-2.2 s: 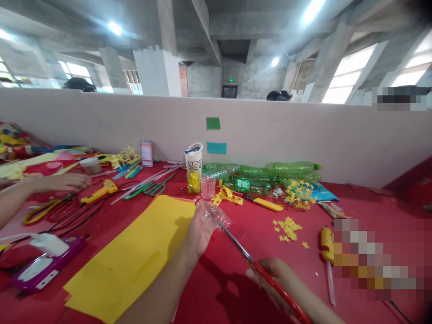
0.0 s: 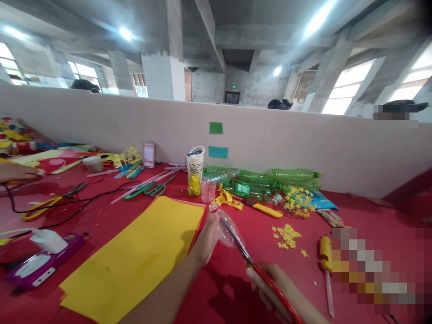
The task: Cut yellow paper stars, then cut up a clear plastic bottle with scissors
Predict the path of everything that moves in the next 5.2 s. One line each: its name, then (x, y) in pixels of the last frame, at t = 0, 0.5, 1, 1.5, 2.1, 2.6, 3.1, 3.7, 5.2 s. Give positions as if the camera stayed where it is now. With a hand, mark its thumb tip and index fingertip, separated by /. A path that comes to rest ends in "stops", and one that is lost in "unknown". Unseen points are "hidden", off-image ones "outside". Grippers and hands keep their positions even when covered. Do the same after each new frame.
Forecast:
clear plastic bottle top half: (225, 226) (219, 221) (213, 217) (208, 213) (216, 217) (218, 219) (216, 218) (221, 222) (227, 229)
right hand: (242, 264)/(253, 287) (241, 265)/(256, 288) (246, 266)/(254, 291) (251, 275)/(272, 284) (247, 269)/(260, 289) (247, 268)/(259, 289) (243, 270)/(260, 288) (243, 267)/(257, 289) (243, 265)/(256, 289)

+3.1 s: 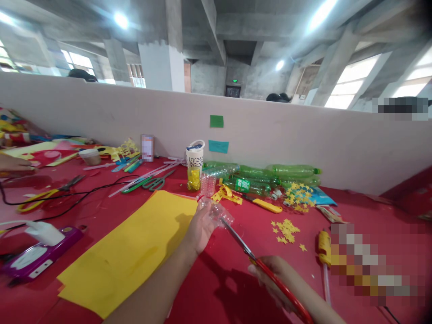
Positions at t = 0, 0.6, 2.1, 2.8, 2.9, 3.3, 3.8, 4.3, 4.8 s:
clear plastic bottle top half: (216, 212) (221, 217) (227, 223) (227, 222) (219, 215) (207, 208) (215, 212) stops
left hand: (210, 203)/(211, 203) (213, 202)/(217, 206) (220, 210)/(227, 209) (217, 207)/(224, 208) (209, 202)/(216, 203) (199, 198)/(203, 201) (210, 202)/(214, 204) stops
right hand: (242, 264)/(260, 281) (243, 261)/(256, 282) (243, 259)/(256, 282) (245, 258)/(256, 281) (248, 262)/(259, 281) (250, 274)/(270, 283) (250, 265)/(261, 285) (246, 266)/(260, 284) (243, 265)/(261, 284)

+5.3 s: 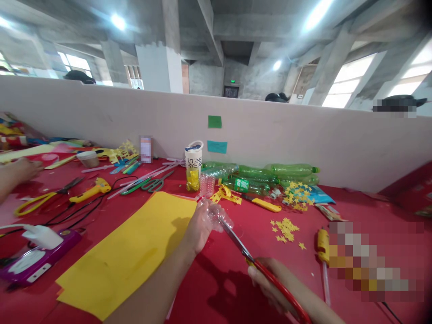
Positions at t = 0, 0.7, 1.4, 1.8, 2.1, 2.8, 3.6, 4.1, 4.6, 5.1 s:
clear plastic bottle top half: (216, 215) (220, 217) (220, 218) (222, 220) (224, 221) (226, 224) (205, 208) (214, 213) stops
right hand: (245, 265)/(258, 285) (243, 264)/(257, 285) (242, 261)/(255, 283) (240, 263)/(257, 281) (243, 260)/(257, 281) (241, 263)/(260, 282) (248, 276)/(268, 282) (249, 263)/(259, 283) (246, 266)/(260, 285) (244, 264)/(258, 284)

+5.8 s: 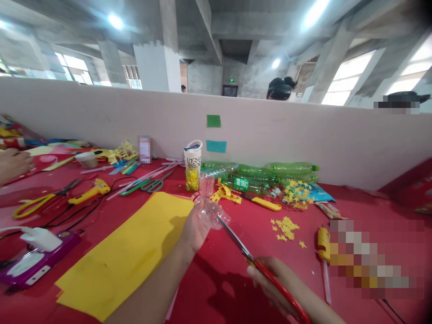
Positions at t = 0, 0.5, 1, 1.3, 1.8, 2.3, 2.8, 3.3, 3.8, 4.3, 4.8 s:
clear plastic bottle top half: (212, 212) (217, 216) (223, 220) (223, 221) (226, 222) (225, 223) (228, 226) (215, 213) stops
left hand: (204, 201)/(209, 202) (209, 203)/(212, 203) (215, 207)/(218, 207) (214, 206)/(217, 206) (217, 209)/(225, 212) (219, 210)/(225, 210) (221, 212)/(228, 211) (206, 201)/(212, 201) (208, 202)/(210, 203) (209, 202)/(212, 203) (211, 203)/(214, 204)
right hand: (242, 265)/(258, 284) (240, 265)/(258, 286) (244, 260)/(255, 284) (239, 265)/(257, 285) (244, 259)/(255, 282) (243, 260)/(257, 281) (242, 260)/(259, 281) (249, 258)/(260, 279) (248, 268)/(265, 281) (248, 261)/(259, 282) (247, 262)/(258, 283)

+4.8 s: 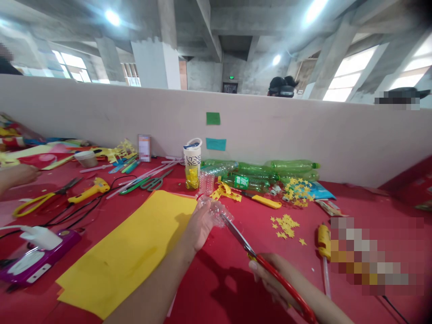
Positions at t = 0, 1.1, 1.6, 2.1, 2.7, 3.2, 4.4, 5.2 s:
red-handled scissors: (257, 257) (255, 258) (255, 255) (255, 254) (256, 253) (256, 253) (260, 233) (257, 233)
clear plastic bottle top half: (215, 212) (218, 214) (222, 219) (224, 220) (225, 222) (226, 222) (226, 223) (234, 229)
left hand: (210, 201)/(214, 202) (210, 200)/(214, 203) (215, 203)/(220, 207) (217, 205)/(223, 209) (219, 207)/(225, 209) (219, 209)/(225, 209) (219, 207)/(228, 218) (227, 212)/(233, 217)
right hand: (247, 259)/(258, 280) (242, 260)/(260, 281) (244, 256)/(257, 279) (245, 255)/(255, 277) (246, 254)/(257, 277) (245, 255)/(259, 277) (245, 234)/(255, 245) (255, 241)/(261, 244)

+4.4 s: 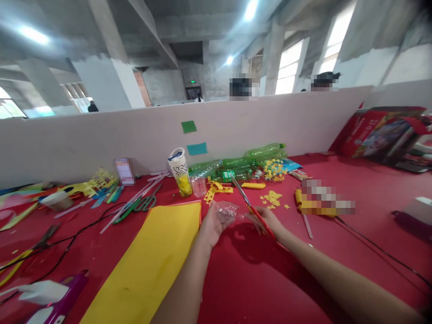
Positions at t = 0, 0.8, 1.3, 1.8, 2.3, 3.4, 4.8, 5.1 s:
red-handled scissors: (254, 210) (252, 211) (260, 207) (264, 222) (262, 233) stops
clear plastic bottle top half: (226, 212) (234, 214) (219, 205) (211, 208) (211, 208) (218, 208) (216, 209) (222, 212)
left hand: (217, 202)/(226, 208) (224, 203)/(230, 206) (211, 193)/(216, 197) (202, 200)/(209, 201) (199, 201)/(209, 202) (205, 200)/(212, 201) (204, 200)/(209, 202) (210, 201)/(213, 201)
right hand: (243, 215)/(253, 221) (252, 218)/(257, 219) (252, 213)/(263, 217) (257, 232)/(268, 236) (256, 243)/(271, 243) (255, 239)/(268, 249) stops

